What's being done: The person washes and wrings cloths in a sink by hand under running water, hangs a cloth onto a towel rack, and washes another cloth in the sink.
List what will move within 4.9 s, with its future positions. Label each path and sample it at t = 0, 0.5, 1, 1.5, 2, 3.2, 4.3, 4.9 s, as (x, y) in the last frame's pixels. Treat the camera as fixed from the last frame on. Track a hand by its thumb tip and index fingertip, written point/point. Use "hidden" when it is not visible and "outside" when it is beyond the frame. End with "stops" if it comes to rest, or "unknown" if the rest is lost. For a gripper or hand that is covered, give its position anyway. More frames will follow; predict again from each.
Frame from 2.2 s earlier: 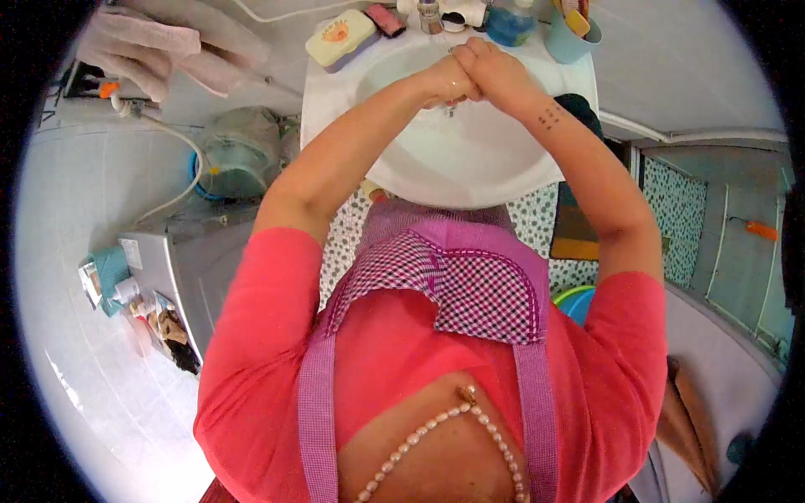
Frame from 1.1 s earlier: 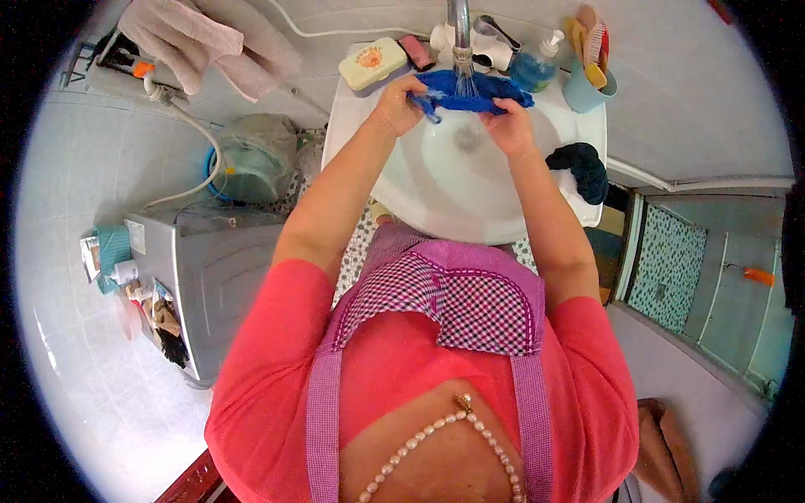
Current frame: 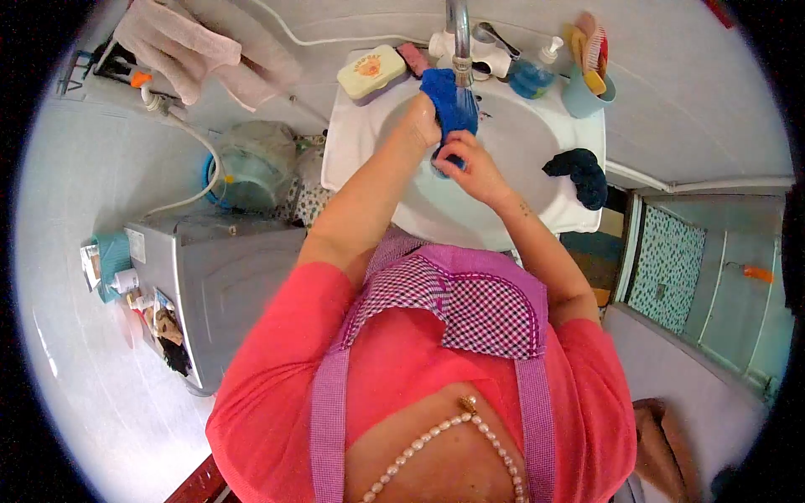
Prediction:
blue cloth with a loop: (450, 108) (467, 122) (447, 124) (441, 117) (471, 108) hidden (460, 102) (447, 101)
left hand: (441, 73)/(462, 84) (471, 104)/(481, 106) (431, 116)/(442, 114) (437, 97)/(451, 99) (481, 107)/(475, 93) (506, 130)/(501, 118) (460, 103)/(458, 90) (439, 83)/(438, 85)
right hand: (449, 154)/(453, 146) (478, 116)/(474, 116) (450, 120)/(452, 122) (440, 125)/(444, 111) (486, 90)/(469, 89) (507, 113)/(508, 103) (473, 108)/(471, 98) (468, 116)/(464, 97)

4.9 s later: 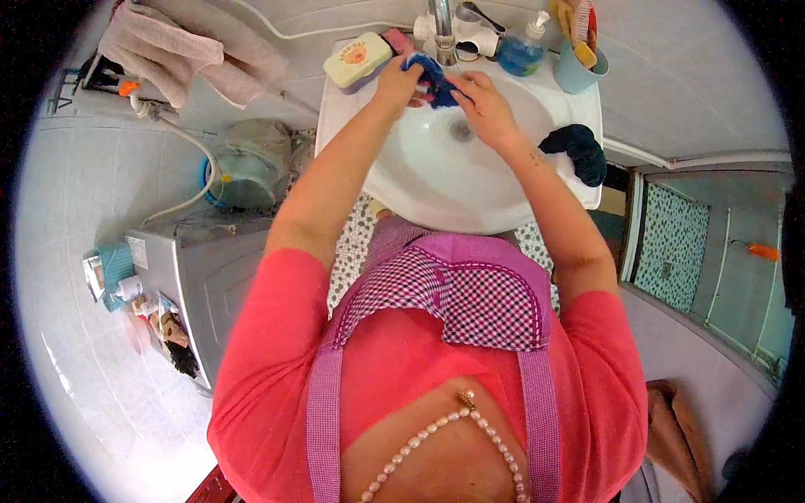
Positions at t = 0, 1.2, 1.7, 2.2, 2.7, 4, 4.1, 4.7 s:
blue cloth with a loop: (434, 82) (430, 117) (446, 76) (430, 78) (465, 94) hidden hidden (404, 121)
left hand: (424, 65)/(424, 67) (422, 76)/(453, 87) (451, 77)/(443, 64) (440, 80)/(445, 68) (483, 138)/(480, 130) (450, 148)/(449, 141) (447, 148)/(445, 142) (384, 124)/(390, 111)
right hand: (456, 95)/(451, 77) (433, 95)/(442, 94) (460, 65)/(452, 61) (486, 41)/(491, 18) (481, 120)/(448, 99) (448, 163)/(449, 160) (444, 167)/(446, 164) (409, 145)/(413, 114)

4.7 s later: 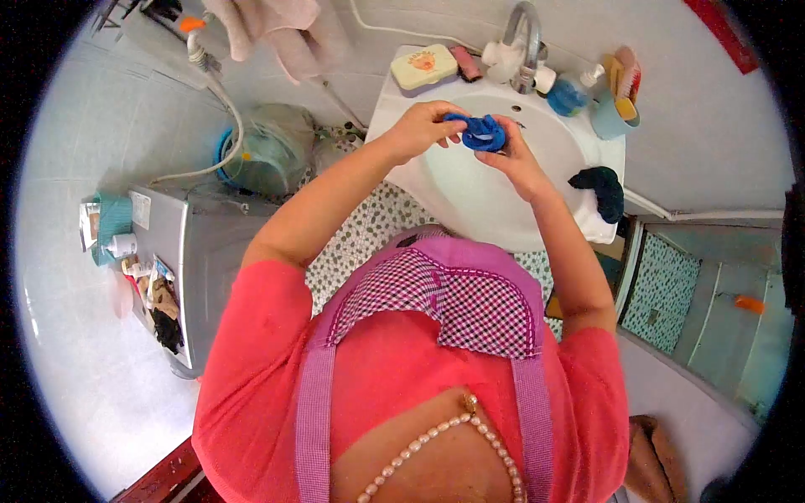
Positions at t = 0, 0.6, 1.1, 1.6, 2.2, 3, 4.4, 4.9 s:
blue cloth with a loop: (481, 132) (342, 131) (314, 138) (294, 123) (236, 96) (171, 103) (166, 63) (164, 65)
left hand: (464, 129)/(468, 121) (236, 103)/(254, 101) (245, 131)/(274, 125) (229, 102)/(232, 105) (159, 91)/(165, 71) (97, 108)/(101, 100) (112, 35)/(114, 36) (129, 49)/(121, 44)
right hand: (481, 155)/(487, 127) (326, 153)/(331, 146) (247, 115)/(242, 108) (239, 91)/(239, 94) (172, 68)/(173, 68) (130, 85)/(131, 83) (170, 84)/(173, 81) (209, 83)/(212, 81)

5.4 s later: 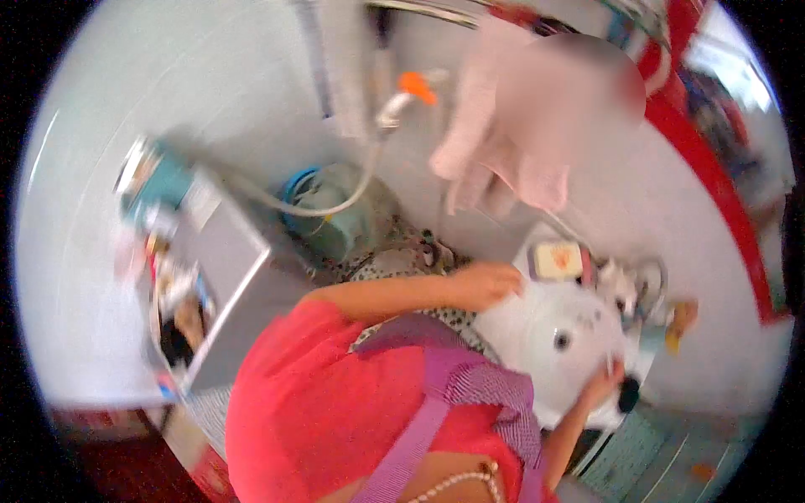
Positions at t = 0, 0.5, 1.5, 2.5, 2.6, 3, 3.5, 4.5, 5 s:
dark teal cloth: (628, 394) (608, 370) (257, 31) (282, 43) (300, 71) (350, 28) (341, 23) (344, 18) (356, 21)
left hand: (503, 297)/(516, 292) (567, 375)/(584, 357) outside outside (304, 7)/outside (313, 3)/outside (312, 0)/outside outside outside
right hand: (605, 360)/(615, 358) (604, 376)/(616, 368) (262, 22)/(262, 6) (290, 33)/(298, 19) (304, 54)/(320, 43) outside/(370, 8) outside/(360, 3) outside outside/(376, 0)

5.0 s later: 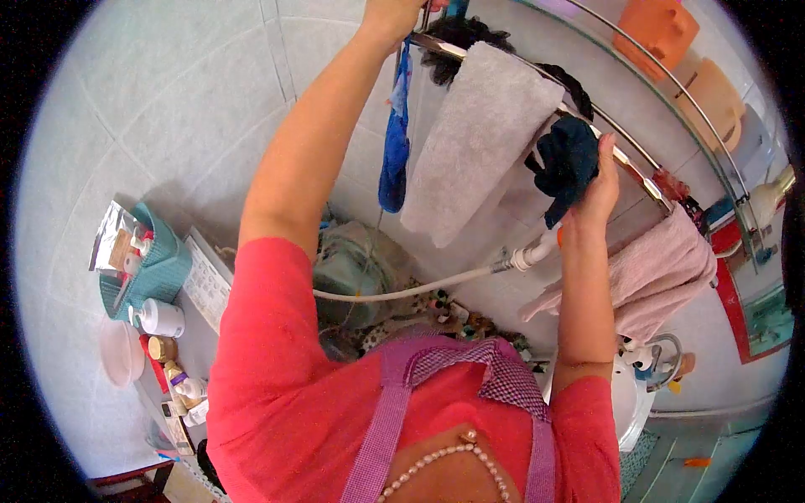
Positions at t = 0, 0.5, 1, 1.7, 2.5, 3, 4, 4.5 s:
dark teal cloth: (566, 165) (565, 166) (565, 169) (564, 170) (567, 163) (567, 159) (565, 168) (560, 182)
left hand: outside outside outside outside outside (436, 53)/outside (426, 52)/outside (426, 49)/(409, 0)

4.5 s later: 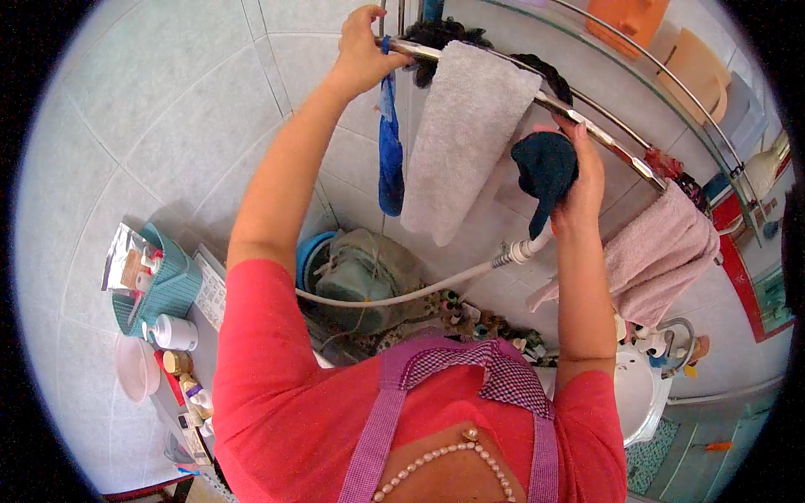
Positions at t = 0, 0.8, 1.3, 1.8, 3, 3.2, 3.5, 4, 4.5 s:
dark teal cloth: (545, 171) (551, 286) (639, 393) (650, 424) (648, 414) (641, 409) (638, 404) (633, 396) (659, 425)
left hand: (406, 55)/(383, 11) (511, 299)/(530, 248) (635, 420)/(650, 393) (640, 435)/(641, 431) (647, 424)/(643, 422) (640, 421)/(637, 421) (624, 412)/(623, 408) (628, 411)/(631, 397) (658, 444)/(662, 421)
right hand: (584, 125)/(553, 118) (595, 251)/(570, 234) (648, 397)/(657, 375) (648, 431)/(664, 409) (656, 399)/(652, 402) (648, 397)/(645, 398) (636, 393)/(634, 393) (673, 403)/(669, 391) (657, 427)/(660, 412)

